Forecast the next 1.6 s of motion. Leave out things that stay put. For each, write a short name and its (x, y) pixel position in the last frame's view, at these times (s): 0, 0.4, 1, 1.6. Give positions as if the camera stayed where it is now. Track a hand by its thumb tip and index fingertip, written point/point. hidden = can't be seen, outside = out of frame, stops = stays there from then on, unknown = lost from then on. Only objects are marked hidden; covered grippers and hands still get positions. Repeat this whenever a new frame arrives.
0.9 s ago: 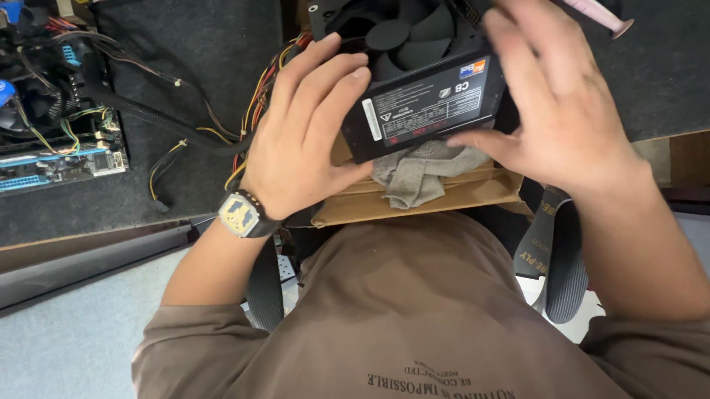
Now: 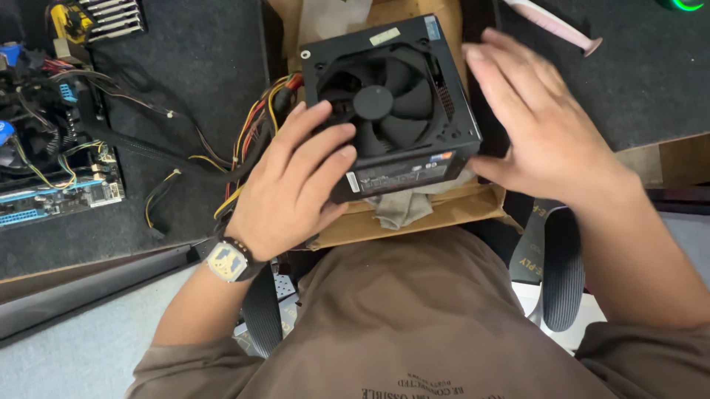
black computer power supply: (383, 109) (380, 125) (378, 131) (378, 135)
left hand: (347, 187)/(349, 157) (350, 230)/(320, 152) (340, 130)/(320, 88) (329, 122)/(323, 88)
right hand: (471, 162)/(475, 60) (490, 107)/(481, 62) (488, 82)/(464, 57) (457, 86)/(433, 67)

